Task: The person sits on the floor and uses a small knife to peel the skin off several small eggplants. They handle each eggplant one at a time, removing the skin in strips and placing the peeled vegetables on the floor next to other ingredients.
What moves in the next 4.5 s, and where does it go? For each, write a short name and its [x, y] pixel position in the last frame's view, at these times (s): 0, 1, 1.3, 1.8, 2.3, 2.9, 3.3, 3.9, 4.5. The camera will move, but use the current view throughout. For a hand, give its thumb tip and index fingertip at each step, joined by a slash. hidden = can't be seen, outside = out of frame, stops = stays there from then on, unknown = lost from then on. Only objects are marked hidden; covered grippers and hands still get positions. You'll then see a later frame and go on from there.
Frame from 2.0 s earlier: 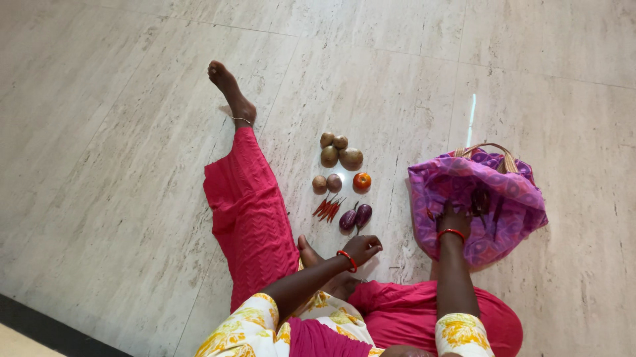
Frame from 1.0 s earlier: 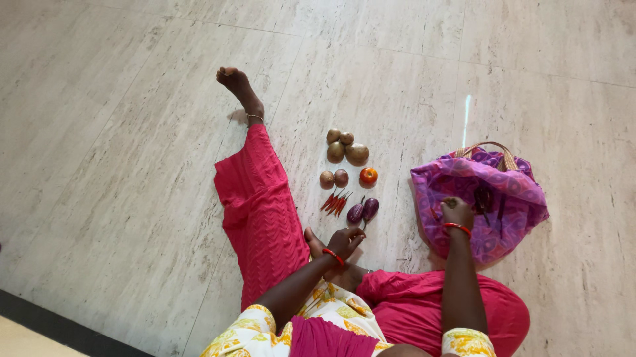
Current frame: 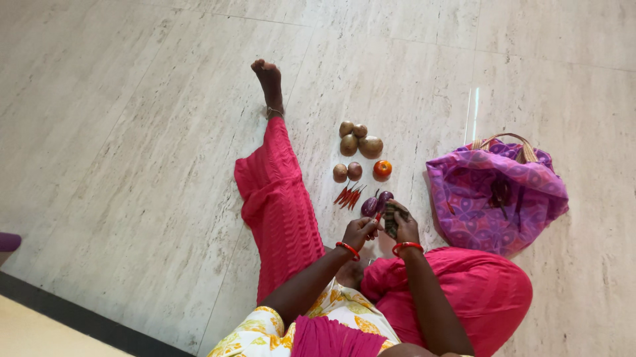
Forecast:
green checked cloth: [391, 220] [380, 222] [374, 232] [389, 211] [369, 223] [374, 227] [387, 226] [373, 228] [380, 227]
red chili pepper: [379, 217] [371, 220] [369, 224] [378, 232] [372, 226] [364, 219] [355, 219] [362, 222] [370, 226]
left hand: [374, 221]/[379, 229] [368, 222]/[372, 221] [363, 217]/[373, 222] [368, 220]/[366, 222] [363, 214]/[361, 216] [361, 214]/[363, 216] [347, 204]/[345, 213] [365, 220]/[364, 222] [366, 222]/[366, 221]
right hand: [396, 212]/[391, 204] [371, 220]/[379, 222] [368, 229]/[377, 237] [385, 208]/[384, 207] [368, 226]/[365, 211] [367, 220]/[370, 217] [386, 217]/[386, 212] [364, 231]/[367, 219] [374, 221]/[372, 233]

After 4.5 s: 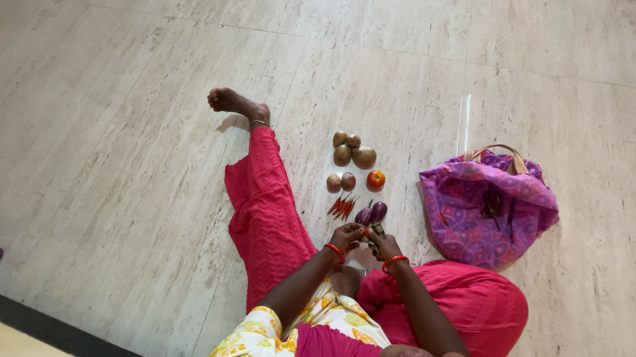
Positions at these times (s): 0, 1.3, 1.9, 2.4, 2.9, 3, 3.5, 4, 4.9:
green checked cloth: [376, 234] [378, 231] [376, 231] [360, 231] [370, 232] [373, 230] [376, 230] [367, 237] [385, 232]
red chili pepper: [366, 233] [365, 229] [348, 223] hidden hidden hidden [364, 233] hidden hidden
left hand: [362, 229]/[362, 228] [360, 230]/[365, 227] [345, 212]/[343, 214] [357, 222]/[355, 220] [365, 229]/[364, 230] [364, 227]/[364, 229] [363, 226]/[368, 222] [362, 224]/[359, 227] [360, 231]/[364, 226]
right hand: [370, 228]/[367, 240] [368, 233]/[371, 227] [368, 230]/[371, 228] [363, 235]/[359, 218] [368, 234]/[366, 223] [370, 230]/[369, 222] [363, 229]/[368, 230] [359, 234]/[358, 238] [384, 228]/[387, 221]

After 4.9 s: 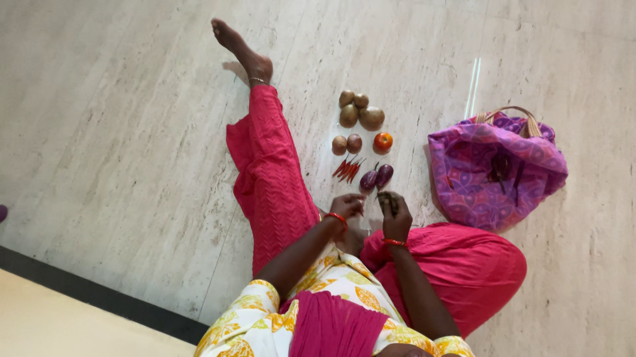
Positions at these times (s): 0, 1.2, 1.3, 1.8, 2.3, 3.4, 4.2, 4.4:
green checked cloth: [388, 203] [387, 182] [386, 182] [386, 190] [383, 195] hidden [470, 187] [396, 207]
red chili pepper: hidden [339, 152] [341, 152] [342, 160] [340, 166] [337, 169] [339, 156] [339, 156]
small purple eggplant: [500, 166] [500, 166] [500, 166] [500, 166] [500, 166] [494, 172] [455, 165] [382, 184]
left hand: [362, 201]/[365, 195] [340, 152]/[338, 145] [341, 152]/[339, 146] [341, 157]/[340, 152] [341, 166]/[338, 160] [335, 165]/[335, 162] [358, 176]/[361, 173] [374, 200]/[380, 203]
right hand: [387, 200]/[390, 193] [386, 181]/[387, 176] [385, 181]/[386, 177] [385, 189]/[386, 185] [383, 195]/[386, 191] [491, 183]/[495, 185] [456, 183]/[461, 176] [385, 206]/[394, 199]

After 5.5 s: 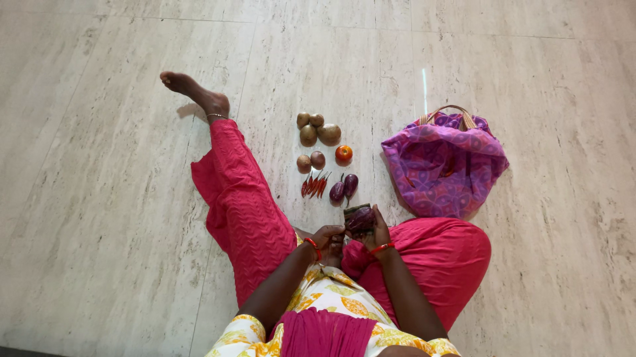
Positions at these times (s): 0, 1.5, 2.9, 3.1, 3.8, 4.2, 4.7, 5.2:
green checked cloth: [354, 213] hidden [373, 205] [376, 203] [344, 210] [349, 207] [354, 202] [360, 202]
left hand: [344, 228]/[348, 233] [353, 219]/[352, 230] [354, 220]/[357, 231] [357, 225]/[360, 232] [339, 212]/[338, 223] [340, 215]/[335, 223] [338, 208]/[336, 221] [349, 213]/[347, 221]
right hand: [376, 205]/[356, 210] [351, 217]/[352, 209] [381, 195]/[372, 200] [387, 196]/[373, 197] [347, 215]/[342, 207] [343, 212]/[346, 213] [369, 198]/[353, 199] [373, 195]/[359, 197]

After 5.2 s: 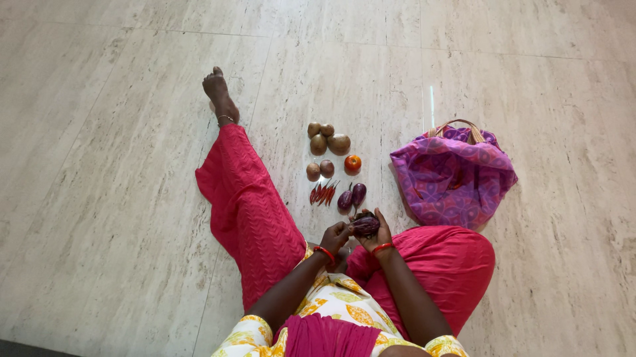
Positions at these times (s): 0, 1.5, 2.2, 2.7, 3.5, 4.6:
green checked cloth: [364, 215] hidden [357, 213] [353, 219] [346, 228] [360, 224]
small purple eggplant: [365, 227] hidden [357, 224] [351, 235] [332, 222] [339, 223]
left hand: [353, 225]/[351, 234] [347, 237]/[344, 245] [347, 231]/[347, 235] [347, 231]/[345, 223] [330, 217]/[324, 213] [336, 222]/[332, 213]
right hand: [378, 208]/[364, 210] [351, 215]/[349, 227] [371, 209]/[356, 207] [354, 214]/[345, 214] [348, 229]/[345, 219] [361, 209]/[359, 222]

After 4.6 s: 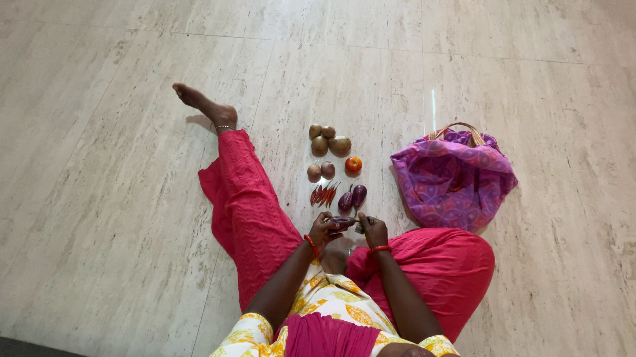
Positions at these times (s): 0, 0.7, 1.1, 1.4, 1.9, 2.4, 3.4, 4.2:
green checked cloth: [360, 226] [359, 212] [362, 216] [369, 216] [352, 209] [354, 211] hidden [329, 234]
small purple eggplant: [339, 224] [342, 226] [346, 231] [352, 232] [342, 225] [359, 230] [338, 223] hidden
left hand: [336, 223]/[332, 215] [341, 218]/[343, 214] [348, 223]/[348, 219] [351, 223]/[352, 223] [336, 212]/[338, 213] [348, 224]/[346, 211] [323, 209]/[323, 210] [326, 210]/[330, 211]
right hand: [361, 211]/[358, 223] [378, 208]/[357, 203] [362, 210]/[360, 205] [374, 206]/[373, 202] [355, 211]/[349, 210] [364, 210]/[351, 213] [349, 218]/[345, 207] [332, 240]/[328, 219]

